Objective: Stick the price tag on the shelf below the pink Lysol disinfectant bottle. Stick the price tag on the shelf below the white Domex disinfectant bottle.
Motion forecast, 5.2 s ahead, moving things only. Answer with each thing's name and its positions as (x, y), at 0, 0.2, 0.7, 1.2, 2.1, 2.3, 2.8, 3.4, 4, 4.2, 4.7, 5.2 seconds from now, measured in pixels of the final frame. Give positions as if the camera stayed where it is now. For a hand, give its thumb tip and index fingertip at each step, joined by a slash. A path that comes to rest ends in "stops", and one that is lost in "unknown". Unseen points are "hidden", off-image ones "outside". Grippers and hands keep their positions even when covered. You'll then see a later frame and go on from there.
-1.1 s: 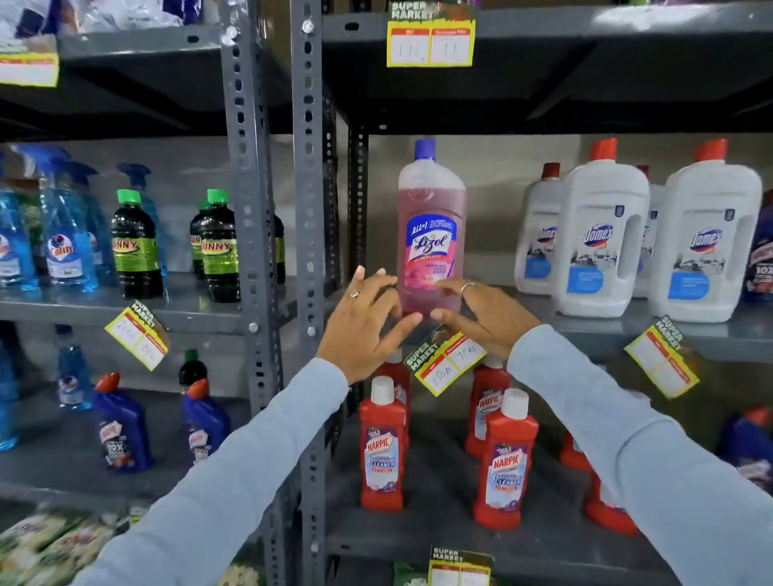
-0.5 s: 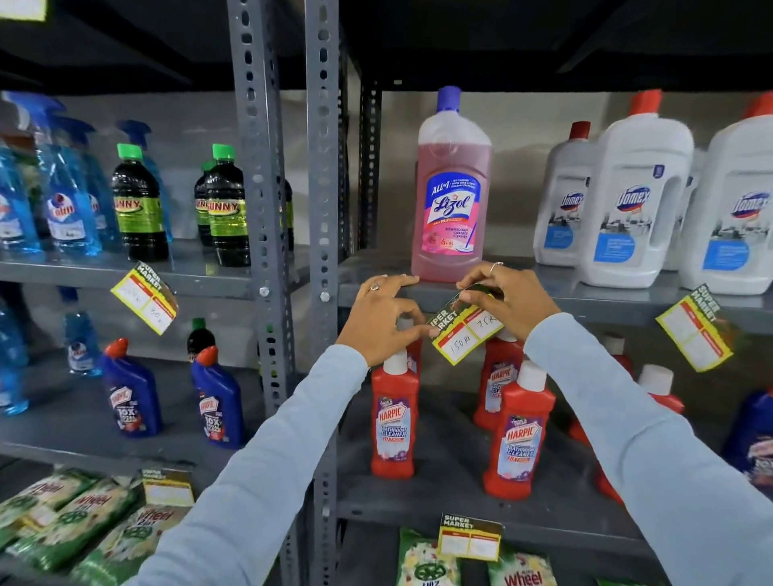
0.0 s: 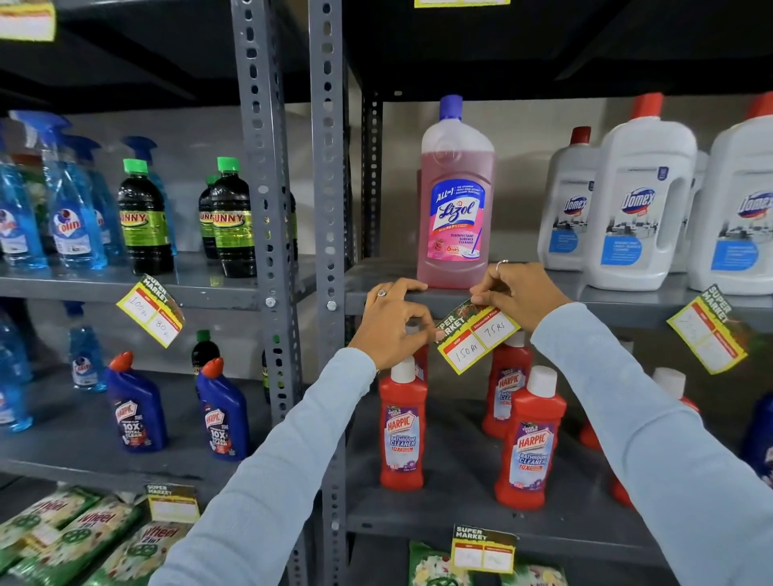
yellow price tag marked 150/75: (476, 335) (472, 333) (449, 339) (453, 335) (454, 326) (454, 326) (463, 327) stops
yellow price tag marked 200/100: (709, 331) (709, 331) (709, 331) (709, 331) (709, 331) (709, 331) (709, 331) (722, 333) (743, 360) (744, 365) (748, 341) (759, 340)
left hand: (440, 328)/(431, 329) (436, 326)/(430, 329) (427, 315)/(419, 318) (427, 309)/(420, 311) (432, 301)/(427, 287) (430, 298)/(425, 287) (478, 288)/(472, 274) (749, 295)/(733, 275) (731, 333)/(716, 339) (726, 342)/(716, 343) (716, 316)/(706, 314) (722, 313)/(702, 290)
right hand: (474, 297)/(478, 296) (474, 297)/(481, 300) (479, 323)/(480, 321) (478, 314)/(479, 313) (453, 303)/(475, 294) (455, 300)/(475, 294) (550, 299)/(553, 285) (763, 349)/(772, 345) outside outside/(772, 342) (767, 316)/outside (769, 310)/outside

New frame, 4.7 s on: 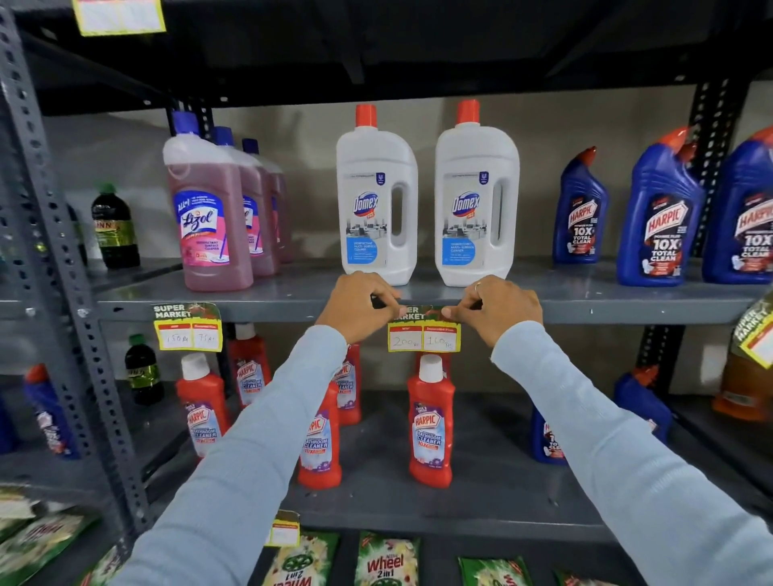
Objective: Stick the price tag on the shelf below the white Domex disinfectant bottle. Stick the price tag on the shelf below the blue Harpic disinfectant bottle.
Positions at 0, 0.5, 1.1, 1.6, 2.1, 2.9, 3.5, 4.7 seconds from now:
yellow price tag marked 200/100: (424, 330) (423, 329) (424, 330) (442, 331) hidden hidden hidden hidden
yellow supermarket price tag: (757, 329) (757, 329) (757, 329) (757, 329) (731, 327) (717, 353) (709, 341) (698, 330)
left hand: (403, 309)/(401, 306) (405, 306)/(396, 285) (403, 306)/(403, 290) (548, 304)/(539, 297) (764, 331)/(730, 327) (755, 328)/(737, 327) (767, 318)/(733, 321) (752, 305)/(715, 293)
right hand: (443, 307)/(461, 313) (442, 302)/(470, 307) (431, 301)/(467, 294) (619, 289)/(615, 269) outside/(769, 282) outside outside (754, 307)/(767, 285)

